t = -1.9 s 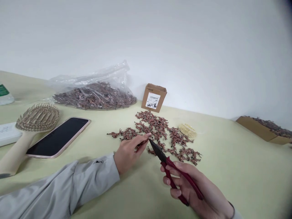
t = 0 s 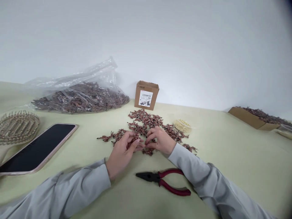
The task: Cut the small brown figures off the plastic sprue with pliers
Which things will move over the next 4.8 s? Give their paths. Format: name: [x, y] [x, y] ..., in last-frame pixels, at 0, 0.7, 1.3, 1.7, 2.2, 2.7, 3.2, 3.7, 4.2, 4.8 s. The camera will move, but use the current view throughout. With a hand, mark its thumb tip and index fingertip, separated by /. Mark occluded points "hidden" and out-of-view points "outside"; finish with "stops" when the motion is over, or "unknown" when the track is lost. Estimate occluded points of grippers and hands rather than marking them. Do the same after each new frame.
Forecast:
small brown plastic figure piece: [136, 139] [136, 141] [138, 142] [139, 144] [142, 147] [145, 150] [146, 151] [146, 151] stops
left hand: [140, 140]/[139, 139] [140, 141]/[140, 140] [143, 145]/[142, 142] [145, 146]/[145, 144] [147, 147]/[147, 147] [149, 151]/[151, 153] [150, 153]/[150, 152] stops
right hand: [145, 146]/[145, 145] [146, 149]/[147, 149] [150, 141]/[148, 142] [149, 141]/[145, 141] [151, 142]/[152, 140] [154, 149]/[153, 147] [156, 145]/[152, 148] [155, 149]/[149, 151] [153, 151]/[150, 153] [153, 152]/[151, 154]

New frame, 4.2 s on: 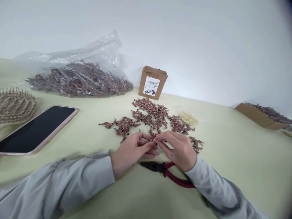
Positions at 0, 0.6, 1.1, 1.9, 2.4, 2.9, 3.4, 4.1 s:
red-handled pliers: [164, 168] [164, 168] [164, 168] [164, 169] [177, 177] [189, 169] [186, 144] [175, 135]
right hand: [159, 141]/[156, 144] [159, 142]/[157, 144] [159, 141]/[156, 144] [174, 190]/[177, 177] [189, 183]/[182, 188] [197, 175]/[194, 170] [200, 152]/[197, 152] [188, 145]/[190, 143]

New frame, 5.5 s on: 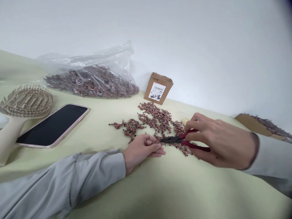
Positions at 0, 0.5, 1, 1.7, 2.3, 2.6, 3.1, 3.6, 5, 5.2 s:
red-handled pliers: [180, 140] [181, 143] [182, 146] [186, 160] [182, 168] [189, 172] [169, 146] [170, 147] [174, 156] [174, 154]
small brown plastic figure piece: [157, 142] [153, 143] [151, 143] [156, 142] [154, 142] [151, 138] [146, 133] [148, 134] stops
left hand: [162, 144]/[158, 143] [163, 145]/[158, 146] [156, 143]/[155, 145] [153, 146]/[162, 141] [158, 144]/[163, 139] [158, 141]/[156, 137] [152, 134]/[150, 132] [153, 137]/[152, 134] stops

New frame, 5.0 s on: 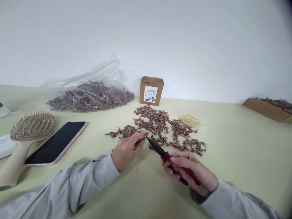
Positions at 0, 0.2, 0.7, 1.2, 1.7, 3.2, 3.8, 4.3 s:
red-handled pliers: [166, 157] [166, 155] [167, 148] stops
right hand: [171, 161]/[168, 167] [172, 161]/[169, 164] [173, 160]/[168, 153] [173, 158]/[169, 152] [172, 158]/[169, 152] [174, 160]/[172, 155] stops

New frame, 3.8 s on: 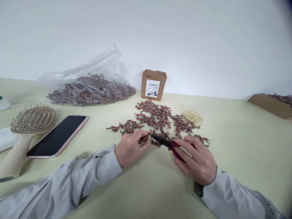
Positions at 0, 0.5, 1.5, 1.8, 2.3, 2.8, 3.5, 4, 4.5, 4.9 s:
red-handled pliers: [171, 144] [171, 144] [172, 144] [172, 144] [172, 144] [172, 144] [172, 145] [172, 149] [175, 145] [174, 152]
small brown plastic figure piece: [144, 139] [144, 139] [145, 138] [145, 138] [145, 138] [145, 138] [145, 139] [145, 138] [149, 135] [148, 137]
left hand: [148, 139]/[148, 138] [149, 139]/[150, 137] [148, 139]/[149, 136] [148, 139]/[149, 137] [148, 139]/[150, 136] [149, 140]/[150, 137] [149, 140]/[150, 138] [149, 138]/[151, 135] [152, 135]/[155, 134] [150, 137]/[153, 135]
right hand: [176, 154]/[173, 149] [177, 152]/[174, 150] [177, 152]/[175, 150] [179, 151]/[175, 147] [178, 152]/[176, 147] [177, 153]/[175, 147] [177, 155]/[173, 149] [176, 158]/[172, 154] [180, 156]/[175, 150] [178, 161]/[173, 157]

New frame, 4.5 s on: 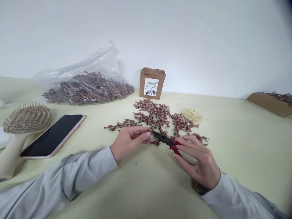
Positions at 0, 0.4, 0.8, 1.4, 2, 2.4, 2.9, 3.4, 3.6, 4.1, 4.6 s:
red-handled pliers: [172, 144] [172, 151] [173, 151] [175, 142] [175, 142] [174, 142] [175, 146] [176, 153] [176, 155] [173, 152] [177, 145]
small brown plastic figure piece: [147, 134] [146, 136] [147, 135] [148, 137] [149, 138] [148, 139] [148, 143] [148, 144] [147, 143] [146, 137] [142, 132]
left hand: [150, 135]/[153, 133] [147, 136]/[151, 134] [146, 134]/[150, 136] [151, 136]/[152, 134] [151, 138]/[153, 135] [151, 138]/[154, 137] [153, 144]/[154, 144] [150, 140]/[153, 140] [148, 140]/[152, 144] [144, 136]/[150, 132] [148, 137]/[149, 130]
right hand: [178, 155]/[173, 149] [176, 161]/[171, 156] [176, 160]/[172, 157] [181, 151]/[179, 147] [181, 150]/[179, 147] [182, 148]/[179, 147] [182, 157]/[177, 152] [181, 162]/[177, 158] [181, 165]/[176, 161] [179, 164]/[175, 159] [181, 156]/[178, 151]

